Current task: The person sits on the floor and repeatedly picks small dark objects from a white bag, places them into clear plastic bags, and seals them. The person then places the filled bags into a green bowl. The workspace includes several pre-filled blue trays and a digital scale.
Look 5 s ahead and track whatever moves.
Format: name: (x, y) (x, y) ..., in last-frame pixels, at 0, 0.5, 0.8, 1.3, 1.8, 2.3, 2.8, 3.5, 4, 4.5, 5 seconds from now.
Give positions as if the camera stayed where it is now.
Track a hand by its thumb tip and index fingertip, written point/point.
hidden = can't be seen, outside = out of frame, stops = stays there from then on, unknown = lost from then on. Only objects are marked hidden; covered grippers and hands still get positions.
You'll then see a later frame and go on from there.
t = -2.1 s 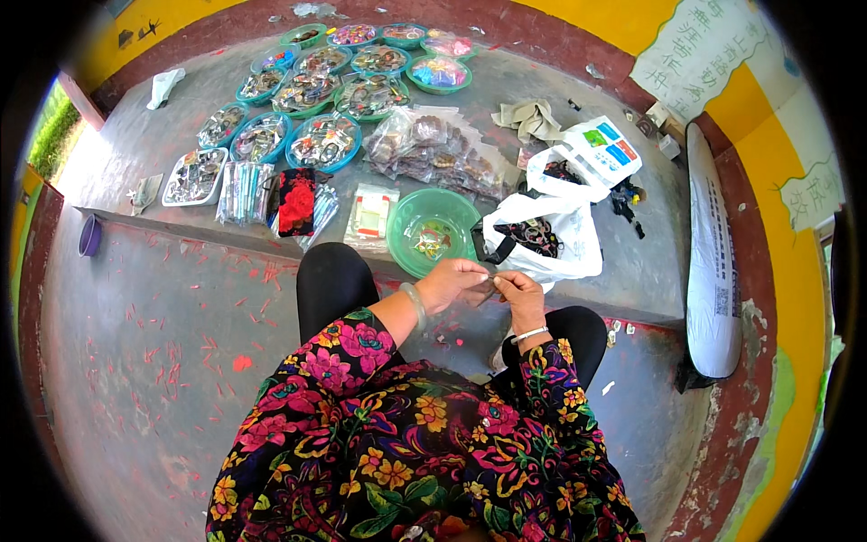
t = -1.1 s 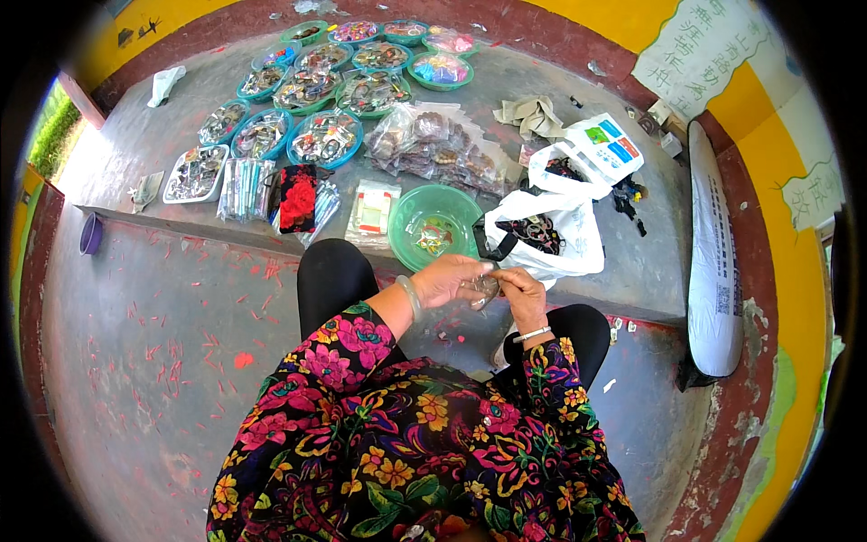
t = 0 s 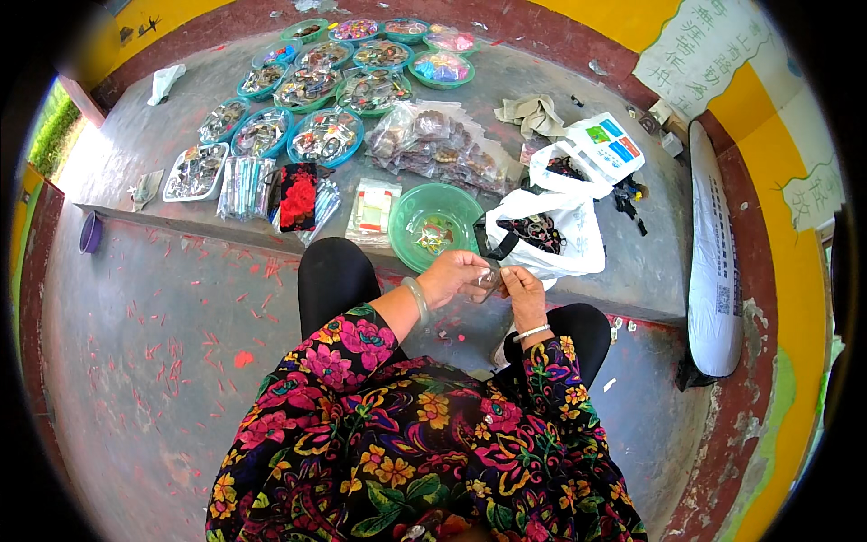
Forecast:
small filled clear plastic bag: (485, 283) (482, 286) (483, 283) (447, 263) (436, 229) stops
clear plastic bag with red strip: hidden hidden hidden hidden hidden (372, 213) (371, 213) (434, 192) (483, 281) (469, 294) (468, 288)
clear plastic bag with red strip: hidden hidden hidden hidden hidden hidden hidden (434, 192) (481, 281) (468, 294) (467, 288)
left hand: (485, 269)/(489, 272) (484, 265)/(487, 272) (483, 265)/(487, 269) (447, 257)/(450, 259) (396, 227)/(398, 225) (366, 235)/(356, 238) (365, 231)/(364, 232) (420, 211)/(417, 207) (464, 280)/(466, 278) stops
right hand: (502, 272)/(499, 275) (497, 277)/(496, 277) (500, 275)/(497, 278) (510, 270)/(501, 268) (494, 279)/(484, 279) (486, 290)/(478, 290) (483, 294)/(476, 296) (495, 270)/(485, 273) (504, 264)/(502, 267) (483, 278)/(485, 281) (487, 276)/(490, 272)

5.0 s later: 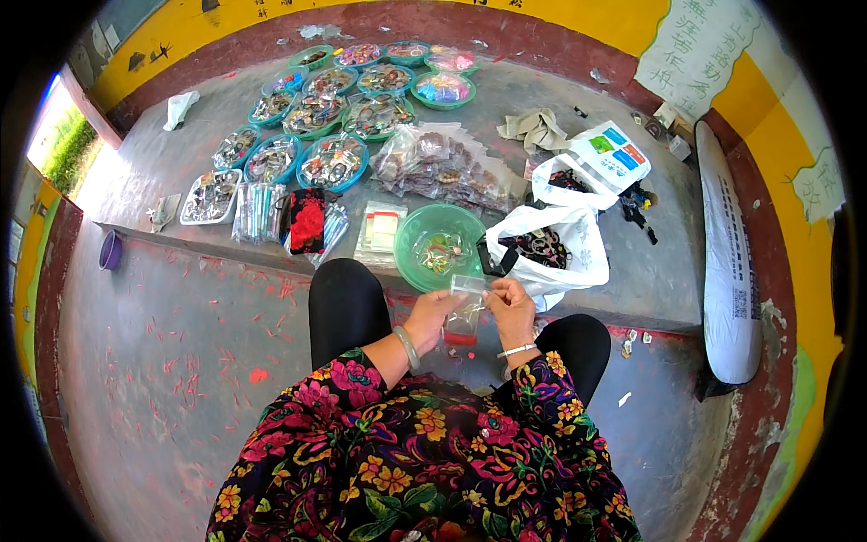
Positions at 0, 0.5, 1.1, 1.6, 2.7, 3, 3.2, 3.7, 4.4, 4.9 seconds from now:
clear plastic bag with red strip: (465, 305) (470, 312) (473, 310) (390, 242) (384, 234) stops
clear plastic bag with red strip: (466, 305) (473, 311) (496, 306) (505, 302) (495, 280) (495, 276) (492, 280) (471, 287) (475, 298) (474, 301)
left hand: (463, 297)/(470, 296) (477, 321)/(484, 305) (472, 336)/(484, 312) (398, 245)/(398, 234) (468, 287)/(472, 293) (467, 301)/(469, 307) (458, 292)/(463, 293) (453, 280)/(460, 280) (464, 293)/(473, 295) (464, 296)/(475, 294)
right hand: (486, 292)/(490, 289) (494, 288)/(498, 290) (519, 283)/(519, 284) (534, 279)/(530, 281) (515, 281)/(514, 286) (510, 282)/(509, 284) (511, 285)/(517, 278) (489, 297)/(490, 293) (484, 303)/(483, 304) (483, 305)/(485, 307)

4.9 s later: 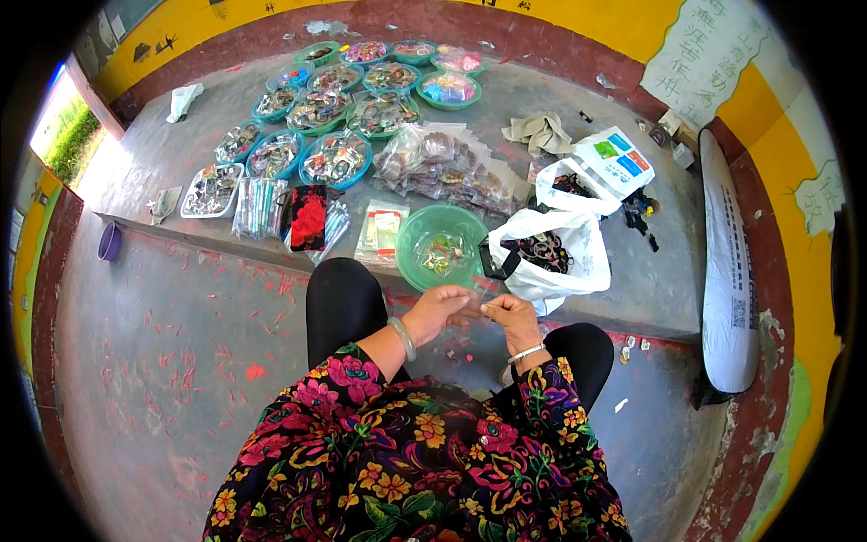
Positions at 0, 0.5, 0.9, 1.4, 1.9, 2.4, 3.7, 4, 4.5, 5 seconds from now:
left hand: (465, 298)/(476, 297) (472, 306)/(481, 300) (465, 296)/(471, 293) (473, 312)/(482, 305) (471, 307)/(480, 304) (464, 304)/(466, 302) (463, 308)/(461, 308) (464, 311)/(463, 310) (470, 319)/(468, 316) (468, 326)/(475, 308)
right hand: (484, 307)/(486, 310) (480, 311)/(492, 315) (478, 313)/(485, 315) (491, 304)/(490, 309) (484, 308)/(485, 309) (495, 301)/(501, 282) (491, 308)/(494, 302) (488, 312)/(489, 308) (487, 319)/(486, 316) (482, 326)/(479, 318)

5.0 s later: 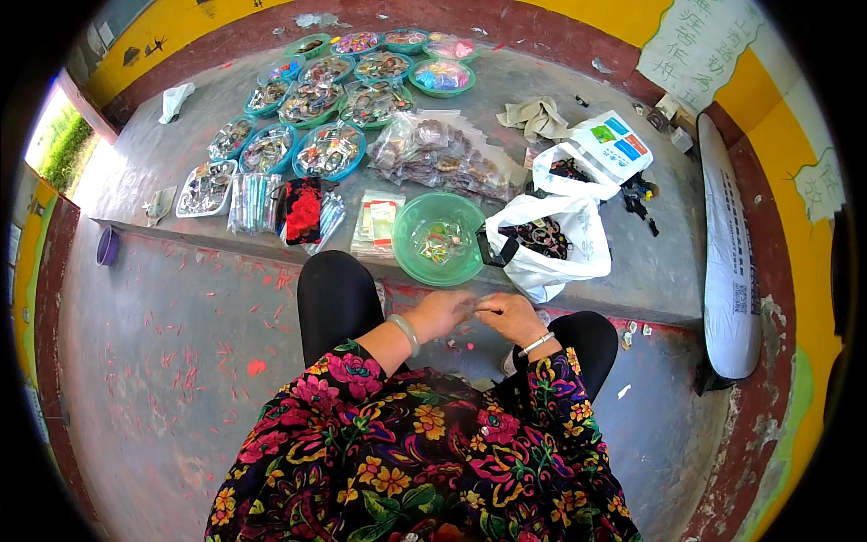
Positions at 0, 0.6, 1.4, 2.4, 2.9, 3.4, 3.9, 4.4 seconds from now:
clear plastic bag with red strip: (474, 308) (475, 298) (474, 295) (461, 255) (467, 256) (466, 255) (477, 255) (469, 253)
dark beaded hair tie: hidden hidden hidden hidden hidden (547, 237) (551, 215) (489, 251)
left hand: (468, 315)/(474, 296) (465, 308)/(469, 297) (475, 301)/(480, 291) (454, 251)/(465, 253) (466, 251)/(475, 256) (468, 252)/(479, 258) (467, 247)/(479, 252) (463, 247)/(472, 250)
right hand: (481, 314)/(478, 306) (483, 302)/(480, 296) (487, 301)/(485, 284) (500, 258)/(491, 243) (552, 245)/(549, 246) (546, 239)/(548, 238) (564, 208)/(558, 210) (492, 243)/(483, 237)

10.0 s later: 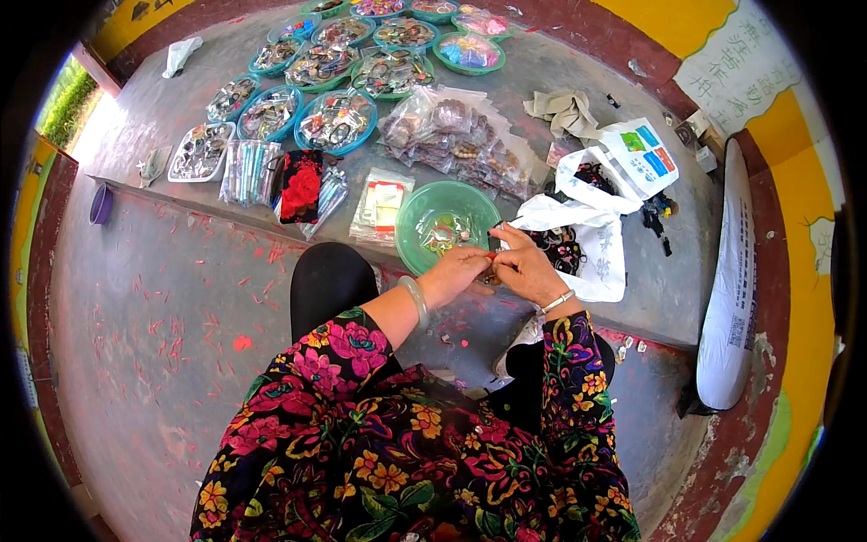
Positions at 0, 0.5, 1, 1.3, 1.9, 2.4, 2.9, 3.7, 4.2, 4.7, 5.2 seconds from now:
dark beaded hair tie: (489, 275) (491, 259) (492, 261) (492, 260) (494, 267) (494, 259) (489, 260) (491, 264) (492, 265) (490, 263) (486, 257)
left hand: (486, 255)/(500, 260) (483, 243)/(497, 244) (487, 248)/(499, 251) (486, 248)/(500, 251) (491, 261)/(506, 256) (486, 249)/(499, 247) (483, 244)/(496, 244) (487, 248)/(500, 252) (487, 251)/(500, 249) (485, 250)/(499, 250) (480, 241)/(495, 240)
right hand: (499, 266)/(497, 262) (514, 245)/(517, 230) (507, 249)/(509, 233) (507, 251)/(506, 231) (506, 273)/(492, 232) (509, 265)/(499, 225) (510, 249)/(501, 230) (505, 253)/(503, 249) (505, 269)/(495, 264) (505, 270)/(490, 262) (518, 254)/(501, 241)

